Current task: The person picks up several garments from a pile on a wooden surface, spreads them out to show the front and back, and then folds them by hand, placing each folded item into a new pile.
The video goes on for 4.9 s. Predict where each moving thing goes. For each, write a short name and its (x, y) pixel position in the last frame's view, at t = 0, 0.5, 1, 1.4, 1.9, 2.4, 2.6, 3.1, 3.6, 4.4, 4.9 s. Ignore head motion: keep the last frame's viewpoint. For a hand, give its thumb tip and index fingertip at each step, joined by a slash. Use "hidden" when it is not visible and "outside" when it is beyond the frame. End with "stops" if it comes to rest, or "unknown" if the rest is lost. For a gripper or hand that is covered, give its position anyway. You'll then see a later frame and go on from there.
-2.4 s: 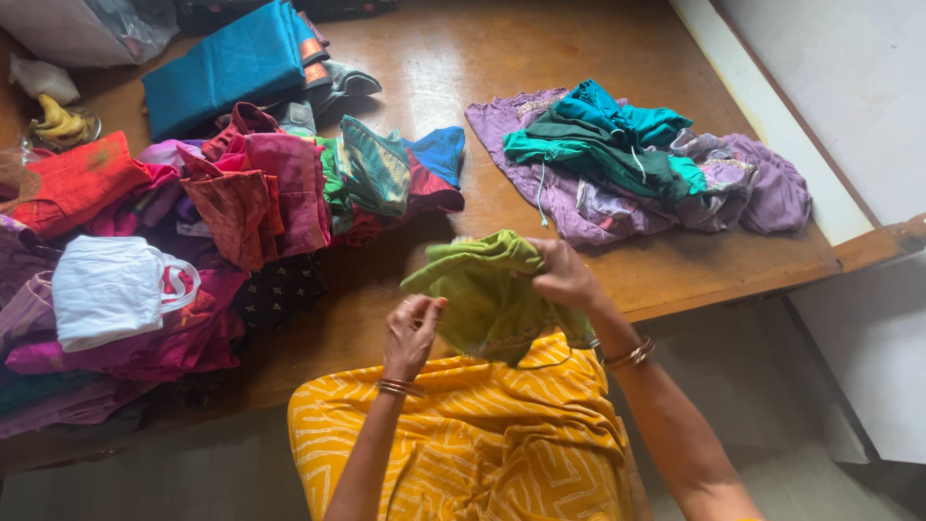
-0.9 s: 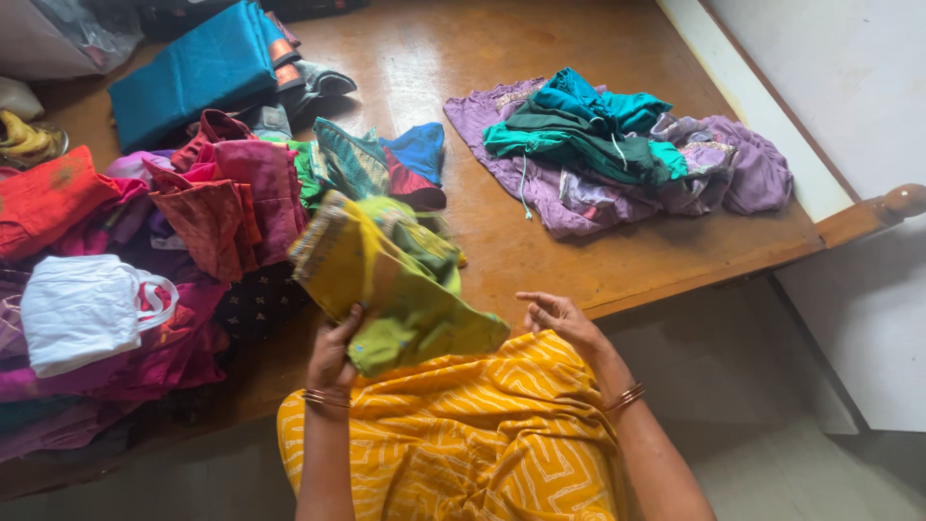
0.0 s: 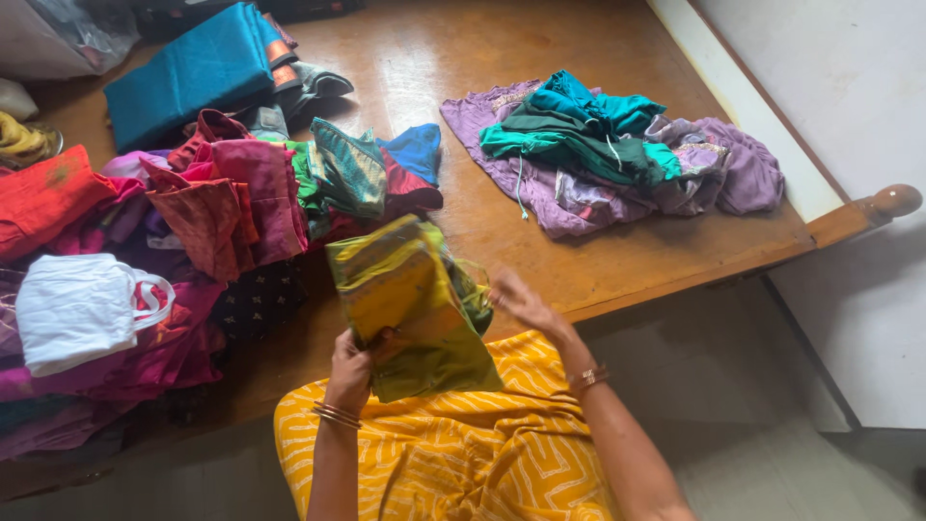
green and yellow blouse: (409, 307) (436, 320) (429, 320) (438, 316) (423, 256) (490, 223) (440, 272) (431, 298) (403, 296) (103, 218) (151, 199)
left hand: (388, 334)/(388, 324) (416, 336)/(421, 325) (421, 355)/(442, 318) (421, 332)/(421, 298) (448, 361)/(417, 313) (374, 350)/(386, 351) (378, 307)/(393, 307) (434, 332)/(428, 308) (394, 334)/(389, 317) (106, 252)/(87, 285) (283, 326)/(236, 328)
right hand: (497, 294)/(496, 273) (478, 303)/(475, 291) (461, 338)/(454, 253) (476, 324)/(469, 302) (480, 286)/(479, 264) (535, 263)/(533, 238) (494, 301)/(495, 286) (475, 331)/(479, 307) (459, 334)/(463, 303) (497, 331)/(501, 314) (546, 265)/(546, 243)

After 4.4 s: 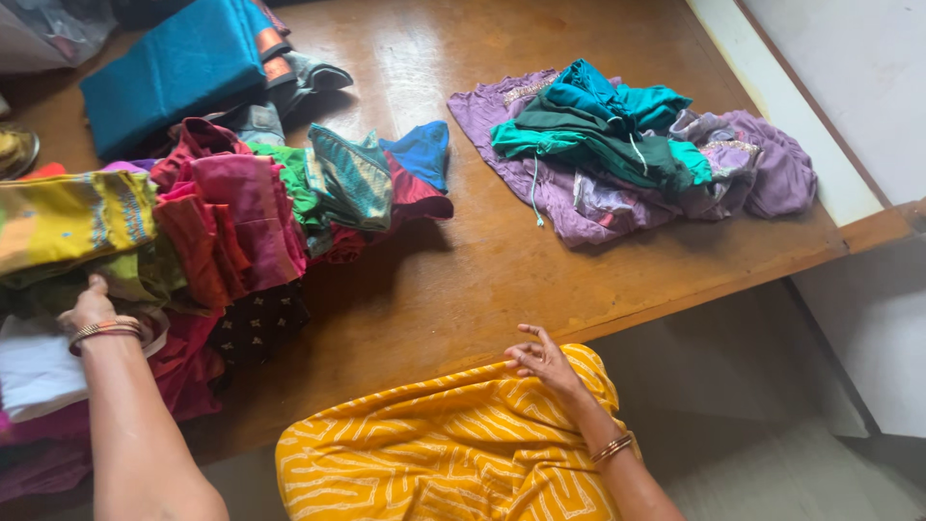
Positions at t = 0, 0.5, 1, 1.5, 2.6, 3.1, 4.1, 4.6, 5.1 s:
lilac garment with sequin border: (547, 181) (547, 181) (548, 193) (531, 216) (533, 276) (515, 330) (530, 351) (511, 387) (505, 396)
dark green and turquoise drawstring garment: (598, 148) (598, 148) (598, 148) (598, 148) (575, 238) (642, 183) (674, 214) stops
teal blue garment: (603, 95) (603, 95) (603, 95) (603, 95) (549, 181) (668, 142) (689, 157) stops
pale lilac floral garment: (718, 172) (718, 172) (718, 172) (718, 172) (718, 172) (655, 264) (652, 275) stops
left hand: (90, 265)/(72, 299) (287, 343)/(236, 346) (401, 398)/(378, 383) (453, 385)/(434, 366) (526, 361)/(530, 340) (430, 422)/(426, 397) (462, 421)/(417, 379) (454, 355)/(442, 324) (455, 337)/(430, 305)
right hand: (516, 352)/(520, 329) (566, 271)/(567, 247) (550, 271)/(548, 244) (521, 314)/(510, 290) (587, 231)/(574, 197) (643, 212)/(664, 168) (558, 334)/(552, 285) (548, 321)/(556, 298) (551, 308)/(549, 278)

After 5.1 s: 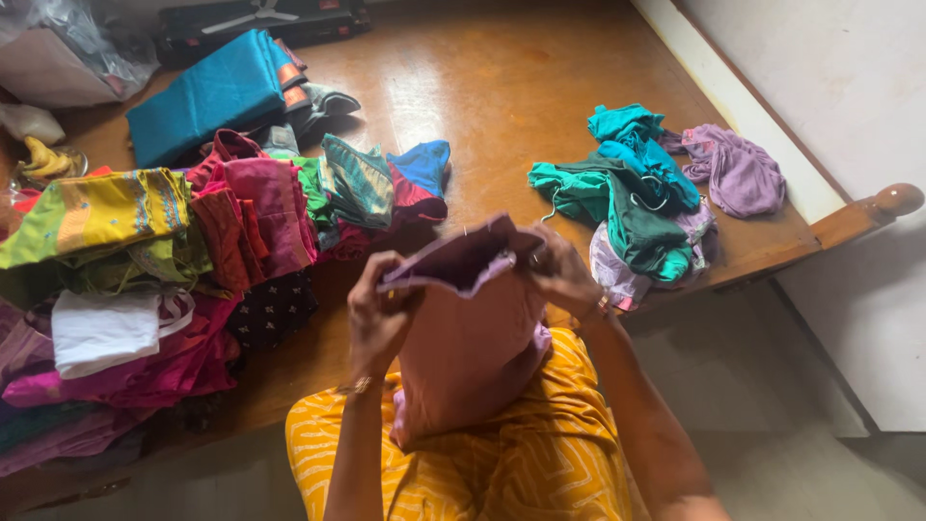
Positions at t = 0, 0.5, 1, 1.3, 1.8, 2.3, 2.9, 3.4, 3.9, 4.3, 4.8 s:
lilac garment with sequin border: (466, 330) (467, 246) (460, 205) (536, 200) (482, 329) (434, 227) (465, 245) (465, 323) (457, 341) stops
left hand: (428, 290)/(407, 263) (472, 201)/(423, 162) (415, 231)/(419, 191) (433, 275)/(452, 246) (387, 320)/(406, 297) (359, 141)/(405, 146) (372, 292)/(421, 275) (442, 452)/(449, 418) (459, 453)/(450, 427) (459, 455)/(448, 434) (459, 462)/(446, 442)
right hand: (513, 275)/(510, 250) (475, 217)/(475, 130) (501, 153)/(479, 99) (582, 59)/(569, 23) (516, 212)/(500, 196) (502, 264)/(506, 251) (479, 271)/(463, 278) (498, 266)/(489, 271) (515, 248)/(527, 256) (405, 295)/(429, 244) (408, 299)/(420, 258)

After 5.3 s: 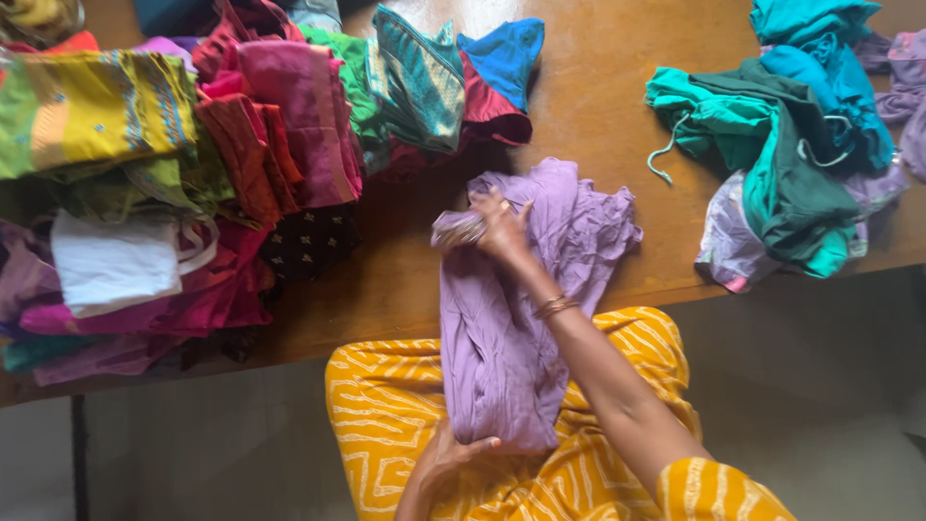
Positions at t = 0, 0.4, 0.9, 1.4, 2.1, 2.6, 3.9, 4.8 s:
lilac garment with sequin border: (514, 301) (532, 296) (531, 299) (544, 254) (541, 251) (611, 125) (570, 58) (570, 58)
left hand: (496, 442)/(477, 409) (496, 444)/(476, 408) (499, 442)/(478, 408) (528, 223)/(522, 229) (520, 265)/(502, 256) (490, 326)/(485, 311) (482, 377)/(475, 365) (474, 380)/(471, 368)
right hand: (488, 233)/(471, 206) (579, 183)/(600, 152) (495, 320)/(488, 291) (572, 284)/(567, 253) (550, 281)/(569, 255) (638, 145)/(655, 114) (769, 140)/(759, 119) (713, 125)/(715, 124)

